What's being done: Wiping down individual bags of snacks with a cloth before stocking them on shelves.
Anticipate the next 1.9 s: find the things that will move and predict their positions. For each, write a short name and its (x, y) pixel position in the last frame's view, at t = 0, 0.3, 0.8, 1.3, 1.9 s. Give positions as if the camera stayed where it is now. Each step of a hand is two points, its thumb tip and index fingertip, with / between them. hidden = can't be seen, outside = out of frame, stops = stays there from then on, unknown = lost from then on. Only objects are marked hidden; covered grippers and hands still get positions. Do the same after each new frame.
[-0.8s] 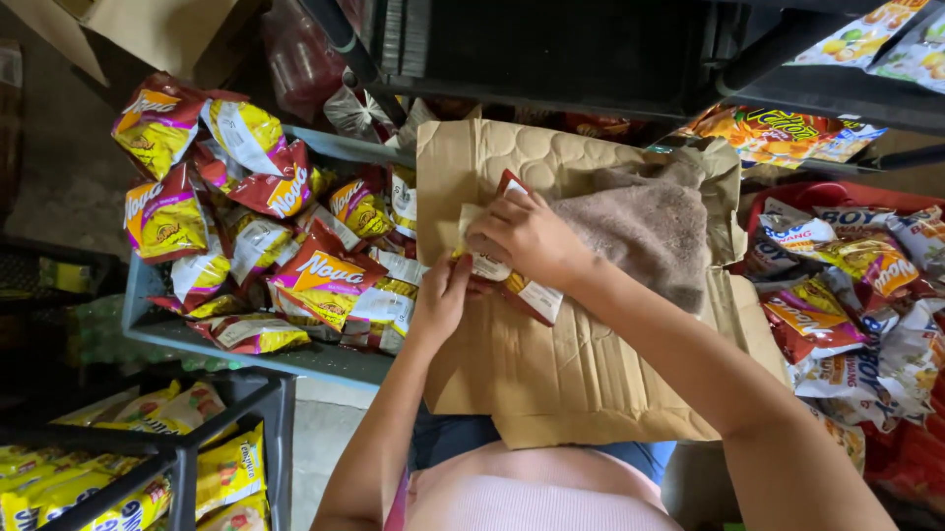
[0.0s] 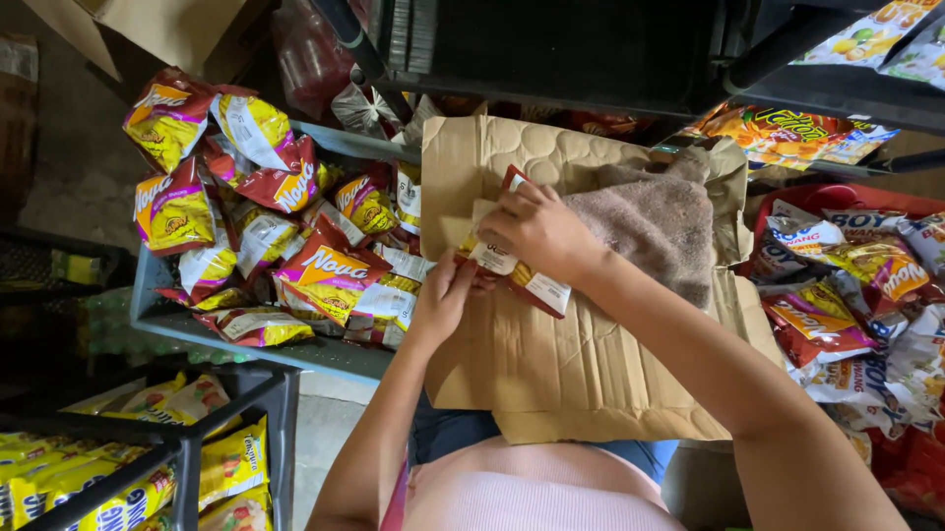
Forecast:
red and yellow Nova snack bag: (517, 254) (518, 250) (520, 249) (523, 246) (449, 173)
small white wiping cloth: (484, 215) (483, 213) (489, 200) (530, 175) (550, 120)
left hand: (471, 263)/(479, 268) (469, 261)/(478, 266) (470, 260)/(477, 264) (487, 265)/(478, 266) (428, 234)/(425, 255)
right hand: (483, 238)/(489, 225) (481, 240)/(482, 228) (487, 226)/(493, 211) (524, 185)/(530, 173) (553, 154)/(552, 141)

